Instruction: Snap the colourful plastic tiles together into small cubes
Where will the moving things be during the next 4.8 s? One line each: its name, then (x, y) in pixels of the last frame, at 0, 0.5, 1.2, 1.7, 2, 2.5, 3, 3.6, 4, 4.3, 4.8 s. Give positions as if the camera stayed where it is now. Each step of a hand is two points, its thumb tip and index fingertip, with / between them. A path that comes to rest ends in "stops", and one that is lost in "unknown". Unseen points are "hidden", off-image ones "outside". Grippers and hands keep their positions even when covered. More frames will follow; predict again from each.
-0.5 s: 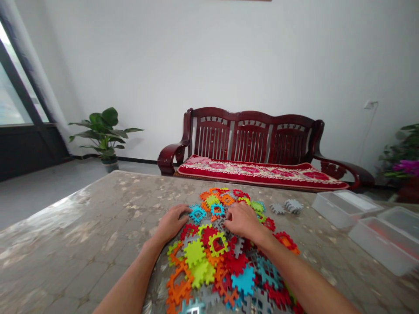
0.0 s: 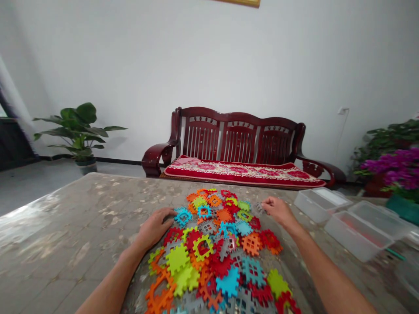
grey lattice tile: (260, 208) (272, 216) (265, 206) stops
right hand: (261, 205)/(260, 208) (274, 220)/(271, 211) (270, 210)/(266, 195) (269, 212)/(258, 195) (270, 212)/(255, 195) (268, 212)/(253, 197) (265, 211)/(253, 197) (242, 215)/(235, 212) (216, 215)/(211, 215) (211, 225)/(210, 220) (213, 226)/(212, 227)

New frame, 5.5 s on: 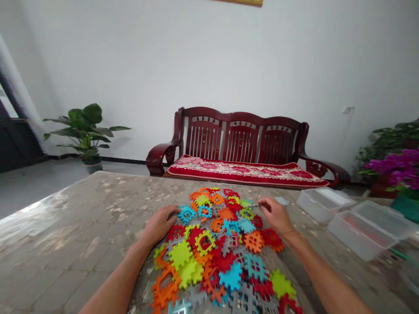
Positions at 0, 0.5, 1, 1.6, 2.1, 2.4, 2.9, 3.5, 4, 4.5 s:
grey lattice tile: (253, 206) (262, 214) (268, 207) (268, 204) (266, 204) (266, 205) stops
right hand: (261, 207)/(255, 206) (265, 218)/(266, 212) (268, 212)/(273, 204) (270, 206)/(275, 198) (267, 205)/(272, 197) (266, 206)/(272, 198) (262, 205)/(269, 191) (264, 207)/(266, 194) (275, 209)/(261, 193) (268, 209)/(256, 193)

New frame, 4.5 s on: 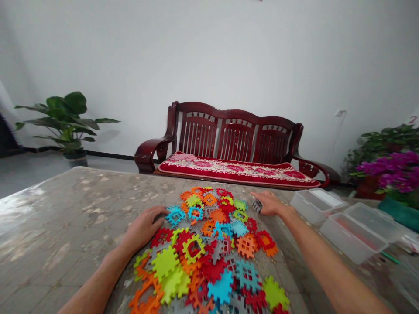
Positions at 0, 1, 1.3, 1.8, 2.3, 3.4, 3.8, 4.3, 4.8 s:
grey lattice tile: (208, 211) (210, 209) (217, 203) (238, 216) (244, 209) (261, 206) stops
right hand: (263, 210)/(250, 194) (208, 215)/(209, 207) (221, 204)/(215, 203) (239, 221)/(235, 208) (244, 213)/(245, 201) (267, 210)/(262, 193) (266, 213)/(251, 194) (265, 212)/(251, 195) (227, 222)/(220, 221)

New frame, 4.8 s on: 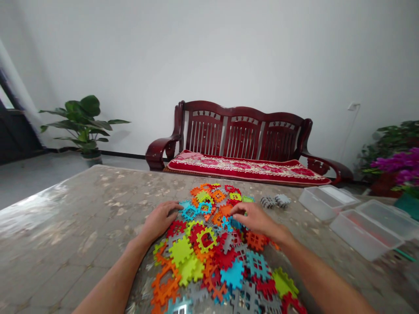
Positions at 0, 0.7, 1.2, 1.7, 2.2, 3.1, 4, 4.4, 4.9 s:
grey lattice tile: (228, 242) (231, 247) (234, 241) (246, 219) (245, 217) (270, 216) (274, 219) (280, 201) (268, 201)
right hand: (236, 217)/(230, 215) (232, 240)/(227, 235) (237, 248)/(230, 235) (256, 220)/(247, 212) (246, 228)/(240, 205) (276, 198)/(271, 188) (280, 228)/(272, 216) (279, 208)/(274, 191) (274, 204)/(266, 184)

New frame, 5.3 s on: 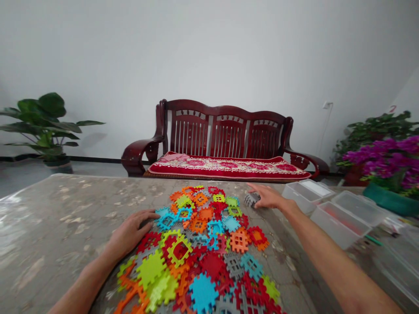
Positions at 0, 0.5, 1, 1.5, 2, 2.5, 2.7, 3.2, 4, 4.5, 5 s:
pile of colourful plastic tiles: (193, 248) (193, 248) (193, 248) (194, 248) (195, 244) (193, 240) (193, 238) (191, 234) stops
left hand: (153, 223)/(158, 218) (153, 223)/(158, 218) (154, 222)/(159, 217) (152, 214)/(157, 209) (173, 233)/(177, 220) outside/(227, 277) (214, 293)/(223, 257) outside/(196, 291) (135, 215)/(141, 209) (140, 216)/(145, 209) (140, 217)/(145, 212)
right hand: (256, 207)/(245, 184) (255, 207)/(243, 185) (253, 224)/(248, 201) outside/(231, 268) (229, 230)/(228, 221) (246, 228)/(244, 218) (239, 228)/(236, 218) (243, 225)/(240, 216) (244, 223)/(236, 217) (228, 204)/(224, 200) (246, 229)/(243, 220)

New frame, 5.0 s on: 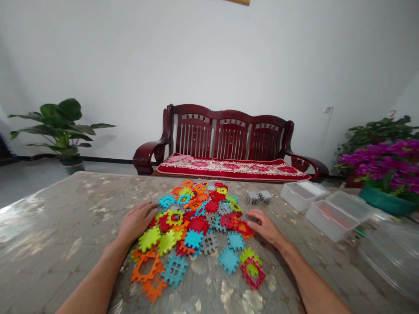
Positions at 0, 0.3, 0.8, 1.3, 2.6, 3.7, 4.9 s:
lime green frame tile: (236, 208) (236, 208) (237, 209) (261, 213) (259, 213) (273, 210) (275, 208)
right hand: (247, 223)/(245, 216) (243, 223)/(242, 222) (237, 216)/(234, 213) (265, 209)/(261, 209) (257, 217)/(256, 210) (274, 214)/(276, 206) (277, 209)/(277, 202)

